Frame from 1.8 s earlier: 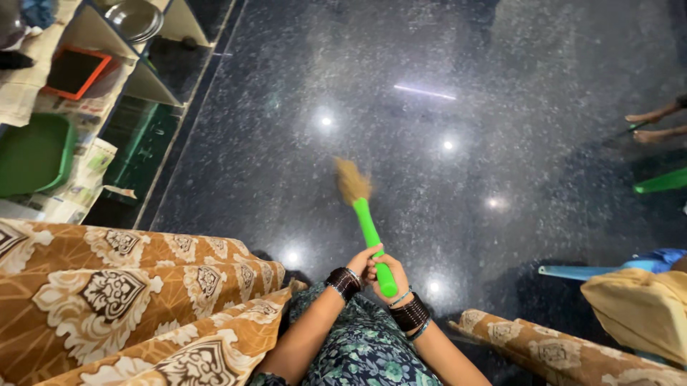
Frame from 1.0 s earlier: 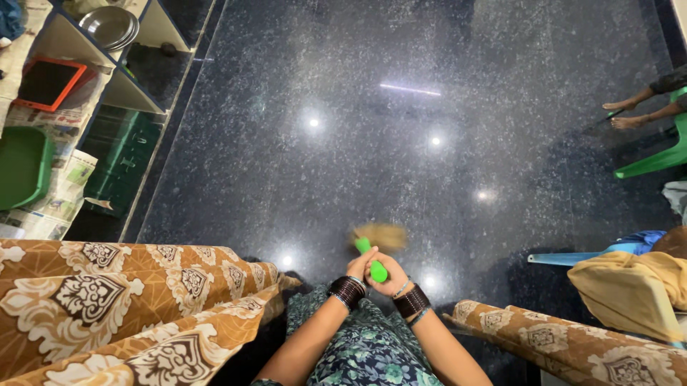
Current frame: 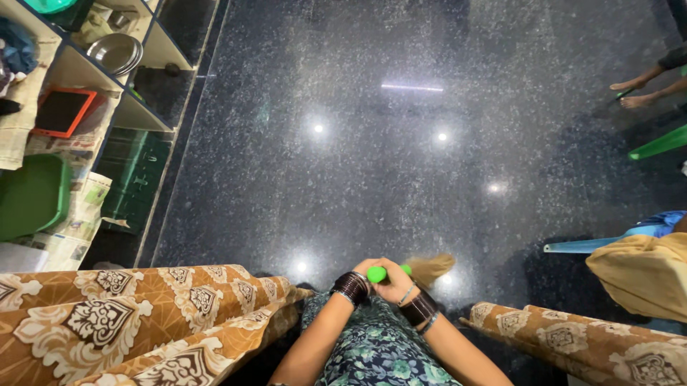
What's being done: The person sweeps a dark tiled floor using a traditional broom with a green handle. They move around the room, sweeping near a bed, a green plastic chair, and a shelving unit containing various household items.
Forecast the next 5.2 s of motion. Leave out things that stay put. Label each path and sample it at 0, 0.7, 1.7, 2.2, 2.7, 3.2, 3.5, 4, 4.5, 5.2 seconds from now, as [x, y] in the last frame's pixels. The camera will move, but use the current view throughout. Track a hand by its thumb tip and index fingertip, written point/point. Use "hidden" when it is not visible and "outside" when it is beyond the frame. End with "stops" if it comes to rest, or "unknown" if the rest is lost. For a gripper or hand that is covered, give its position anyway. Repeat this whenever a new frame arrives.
green-handled grass broom: [406, 270] [356, 207] [364, 227] [421, 227] [456, 281] [372, 186] [373, 174] [420, 244] [342, 180] [391, 226]
left hand: [386, 255]/[391, 261] [386, 244]/[379, 254] [374, 246]/[376, 246] [434, 257]/[427, 262] [435, 247]/[426, 262] [386, 207]/[387, 215] [412, 217]/[407, 221] [407, 230]/[410, 238] [374, 206]/[370, 217] [374, 217]/[369, 228]
right hand: [375, 263]/[372, 263] [378, 257]/[377, 256] [377, 254]/[375, 254] [430, 269]/[426, 271] [434, 250]/[429, 253] [384, 215]/[383, 216] [408, 225]/[405, 223] [394, 233]/[390, 232] [367, 217]/[365, 219] [360, 226]/[356, 228]

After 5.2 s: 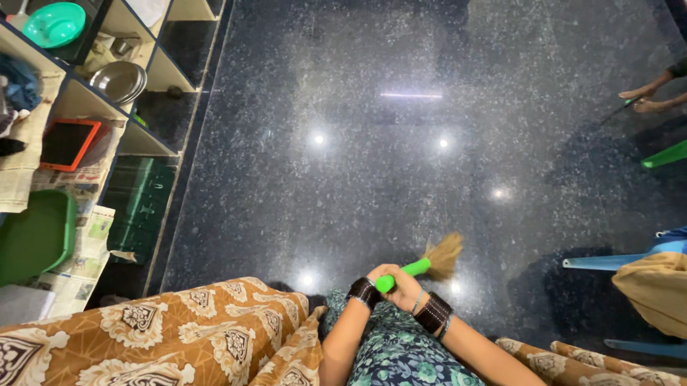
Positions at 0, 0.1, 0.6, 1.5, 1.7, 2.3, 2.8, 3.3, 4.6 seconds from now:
green-handled grass broom: [419, 267] [405, 262] [317, 208] [329, 209] [343, 163] [263, 186] [274, 227] [333, 143] [305, 171]
left hand: [400, 258]/[396, 270] [388, 252]/[386, 265] [361, 236]/[365, 241] [371, 205]/[373, 211] [344, 179]/[344, 181] [264, 161]/[266, 163] [276, 172]/[279, 173] [349, 132]/[348, 136] [338, 159]/[339, 163]
right hand: [385, 267]/[381, 269] [376, 261]/[372, 265] [358, 256]/[359, 258] [374, 212]/[369, 223] [368, 204]/[358, 209] [327, 184]/[317, 201] [326, 189]/[317, 200] [351, 184]/[342, 197] [364, 152]/[360, 157]

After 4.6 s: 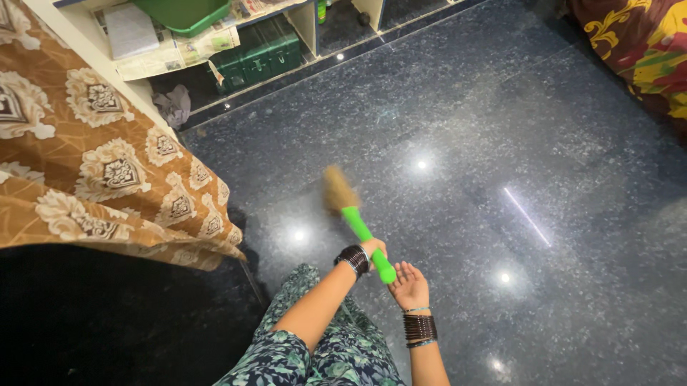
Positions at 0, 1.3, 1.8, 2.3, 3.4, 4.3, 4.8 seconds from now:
green-handled grass broom: [353, 219] [275, 226] [403, 205] [418, 199] [422, 167] [279, 166] [327, 170]
left hand: [386, 242]/[383, 245] [327, 204]/[327, 206] [431, 243]/[426, 247] [408, 226]/[405, 230] [439, 198]/[442, 205] [324, 174]/[324, 177] [379, 189]/[380, 195]
right hand: [410, 264]/[402, 262] [407, 246]/[397, 243] [436, 244]/[424, 245] [406, 220]/[405, 228] [427, 199]/[421, 195] [368, 182]/[358, 183] [404, 178]/[395, 179]

